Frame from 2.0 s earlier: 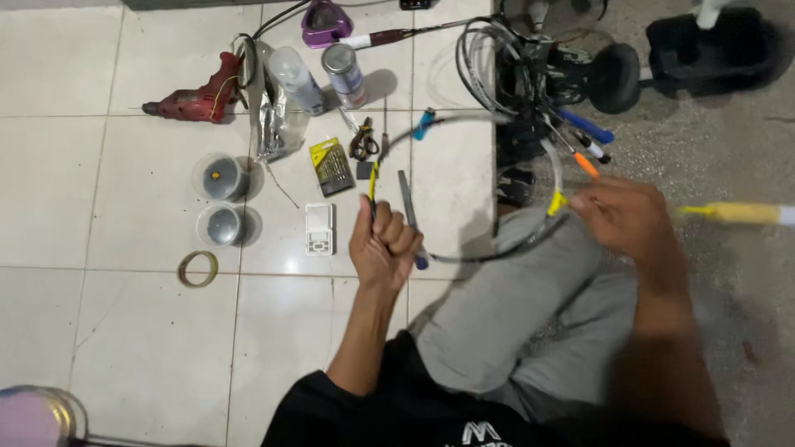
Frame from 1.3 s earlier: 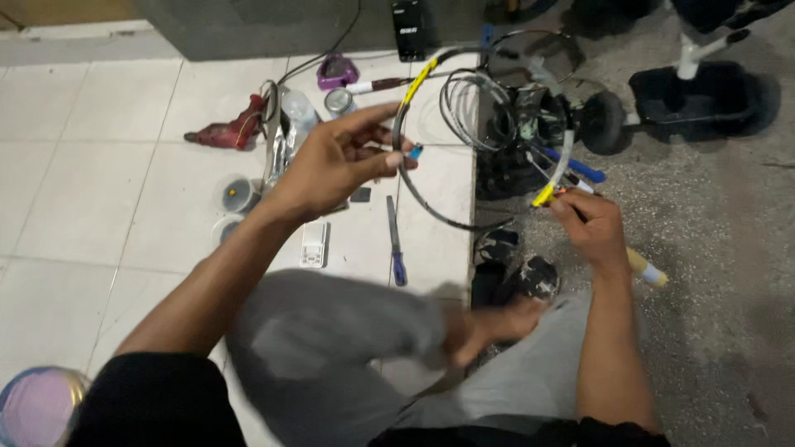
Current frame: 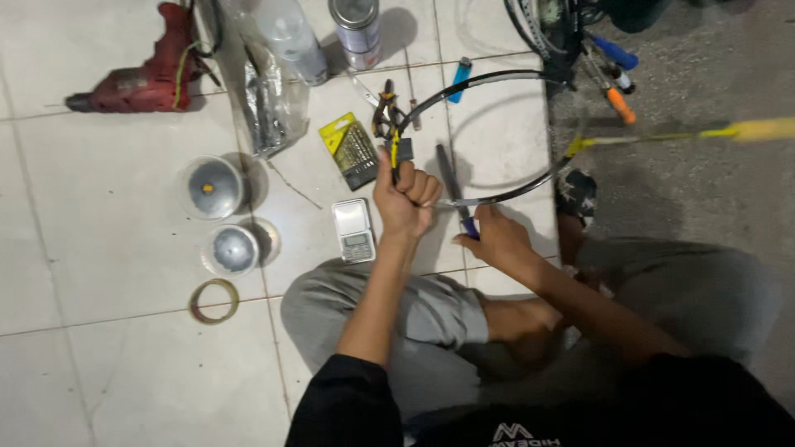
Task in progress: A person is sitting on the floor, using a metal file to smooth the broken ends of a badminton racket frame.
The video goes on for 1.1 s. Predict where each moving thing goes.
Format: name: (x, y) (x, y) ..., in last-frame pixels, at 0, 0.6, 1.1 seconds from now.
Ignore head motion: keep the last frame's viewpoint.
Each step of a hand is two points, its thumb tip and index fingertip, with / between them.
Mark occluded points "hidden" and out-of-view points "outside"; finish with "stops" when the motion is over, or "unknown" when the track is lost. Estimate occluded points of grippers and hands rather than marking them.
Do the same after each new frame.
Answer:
unstrung black and yellow badminton racket: (578, 145) (654, 105) (542, 191)
flat metal file with blue handle: (456, 192) (666, 206) outside
left hand: (374, 159)/(399, 198) (404, 184)/(433, 218) (515, 97)/(541, 109)
right hand: (462, 247)/(480, 227) (540, 193)/(545, 182) (689, 148)/(697, 169)

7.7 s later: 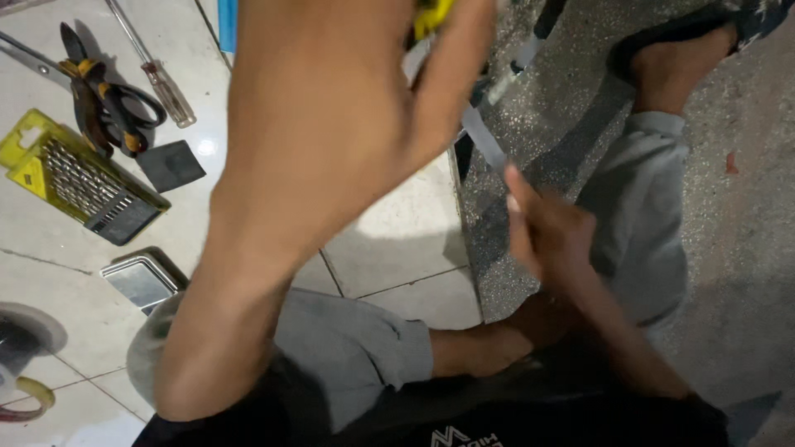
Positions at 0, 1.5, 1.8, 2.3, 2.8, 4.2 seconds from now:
unstrung black and yellow badminton racket: hidden (610, 11) (650, 68) outside (496, 35) hidden
flat metal file with blue handle: (489, 147) hidden hidden (457, 166) hidden (496, 146)
right hand: (515, 207)/(507, 181) (488, 220)/(485, 207) (496, 216)/(506, 227) (489, 214)/(475, 189) (496, 200)/(491, 201) (517, 221)/(520, 196)

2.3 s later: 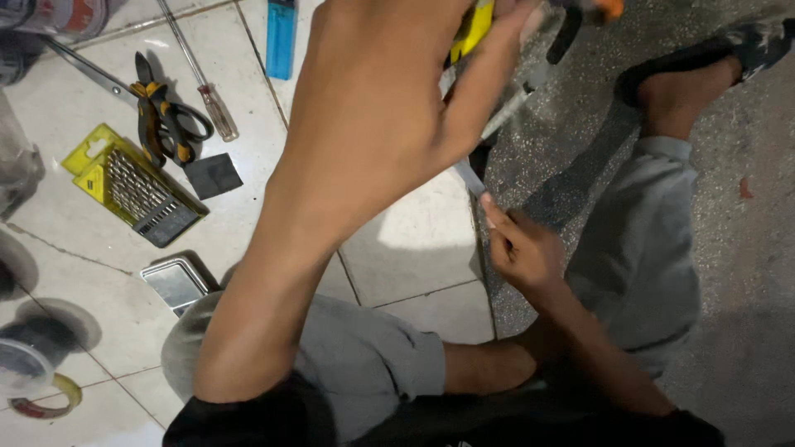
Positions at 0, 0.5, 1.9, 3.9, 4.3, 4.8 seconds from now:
unstrung black and yellow badminton racket: (475, 27) (512, 56) hidden hidden outside (325, 40)
flat metal file with blue handle: (472, 181) hidden (510, 161) (443, 112) (475, 157) (555, 221)
left hand: (524, 32)/(522, 2) (543, 61)/(554, 13) unknown
right hand: (502, 228)/(489, 203) (510, 212)/(505, 214) (530, 233)/(533, 208) (489, 173)/(474, 147) (518, 220)/(502, 187) (555, 256)/(565, 216)

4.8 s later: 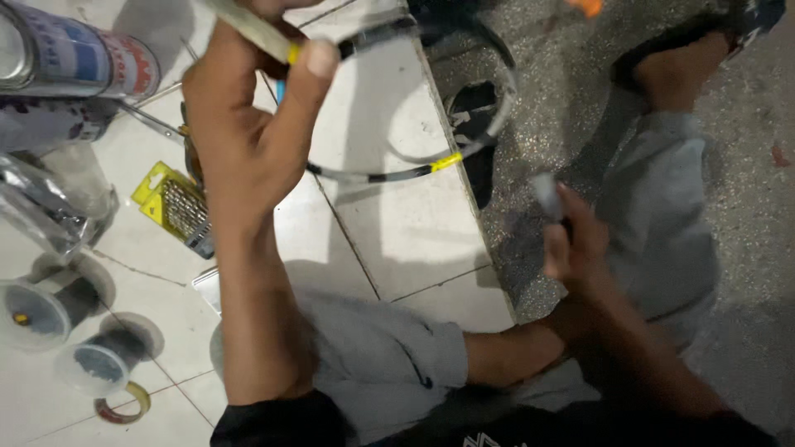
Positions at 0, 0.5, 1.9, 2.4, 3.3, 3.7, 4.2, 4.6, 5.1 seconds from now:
unstrung black and yellow badminton racket: (293, 53) (292, 109) (248, 44) (250, 47) (323, 77) (369, 94) (408, 145) (430, 192) (424, 239)
flat metal file with blue handle: (550, 201) (643, 213) (478, 130) (433, 129) (452, 160) (449, 164) (432, 129) (444, 148) (440, 150)
left hand: (318, 51)/(291, 55) (273, 112)/(250, 87) (265, 23)/(235, 44) (263, 21)/(233, 42) (357, 64)/(308, 65) (405, 100)/(353, 97) (437, 149)/(397, 151) (458, 184)/(399, 240) (455, 233)/(388, 268)
right hand: (555, 233)/(560, 196) (622, 255)/(594, 228) (520, 192)/(503, 164) (496, 179)/(465, 154) (496, 212)/(475, 175) (490, 219)/(473, 180) (475, 201)/(461, 158) (480, 215)/(465, 174) (480, 215)/(463, 183)

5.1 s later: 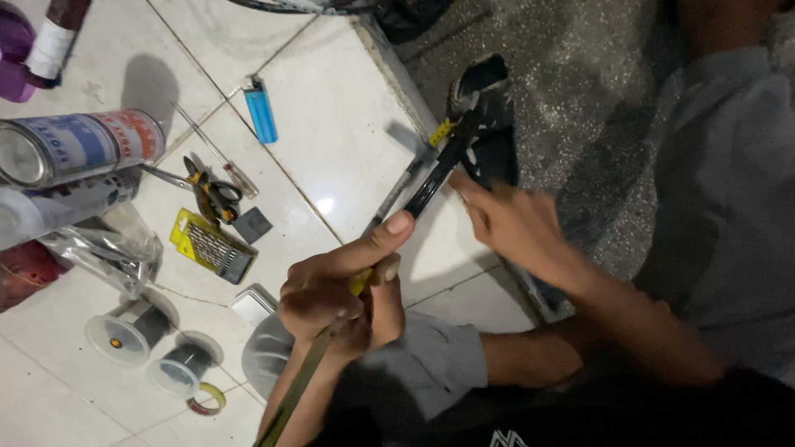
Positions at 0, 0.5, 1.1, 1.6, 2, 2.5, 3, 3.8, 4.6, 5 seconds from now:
unstrung black and yellow badminton racket: (359, 281) (337, 262) (240, 197) (182, 164) (162, 155) (207, 185) (323, 267) (285, 231) (193, 190) (179, 178)
flat metal file with blue handle: (426, 153) (433, 161) (409, 129) (416, 133) (404, 121) (428, 150) (417, 140) (430, 143) (417, 138) (409, 130)
left hand: (393, 269)/(322, 315) (350, 263)/(359, 240) (273, 175)/(219, 206) (201, 135)/(169, 158) (176, 123)/(146, 157) (250, 160)/(187, 188) (351, 259)/(311, 303) (319, 216)/(260, 253) (203, 164)/(177, 199) (190, 149)/(166, 177)
right hand: (480, 213)/(454, 184) (479, 217)/(456, 176) (468, 183)/(437, 150) (480, 189)/(443, 162) (479, 175)/(435, 151) (487, 204)/(451, 172) (475, 190)/(447, 168) (488, 199)/(455, 169) (489, 191)/(449, 165) (484, 185)/(445, 158)

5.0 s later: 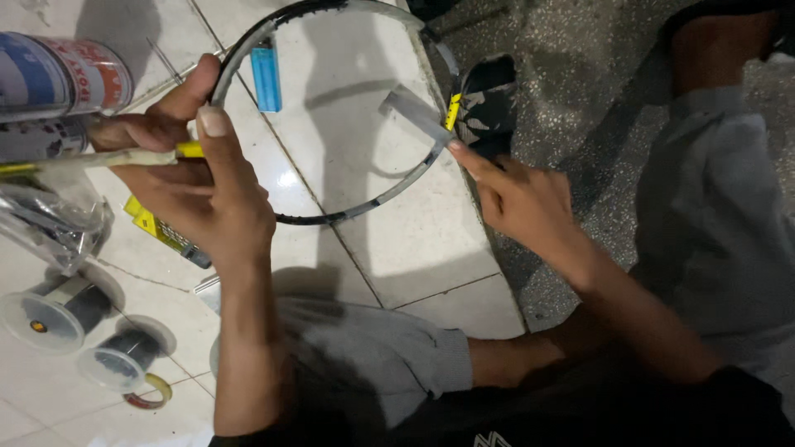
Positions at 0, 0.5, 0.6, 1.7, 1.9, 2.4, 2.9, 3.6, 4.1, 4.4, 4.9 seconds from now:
unstrung black and yellow badminton racket: (190, 150) (179, 135) (180, 137) (172, 124) (174, 122) (186, 154) (410, 364) (381, 334) (446, 392) (455, 396) (452, 396)
flat metal file with blue handle: (426, 124) (444, 150) (427, 132) (422, 137) (439, 157) (432, 131) (442, 155) (478, 160) (468, 159) (440, 135) (447, 159)
left hand: (209, 115)/(173, 146) (192, 107)/(166, 139) (192, 107)/(167, 135) (185, 99)/(161, 125) (183, 97)/(161, 126) (205, 120)/(167, 155) (431, 345)/(426, 346) (440, 331)/(431, 329) (490, 391)/(481, 379) (492, 377)/(475, 380) (490, 376)/(464, 383)
right hand: (494, 191)/(462, 159) (507, 211)/(474, 179) (500, 188)/(464, 160) (488, 180)/(459, 162) (501, 193)/(470, 176) (500, 190)/(466, 162) (496, 246)/(501, 236) (525, 231)/(510, 193) (503, 240)/(492, 195) (476, 223)/(463, 178) (480, 233)/(470, 191)

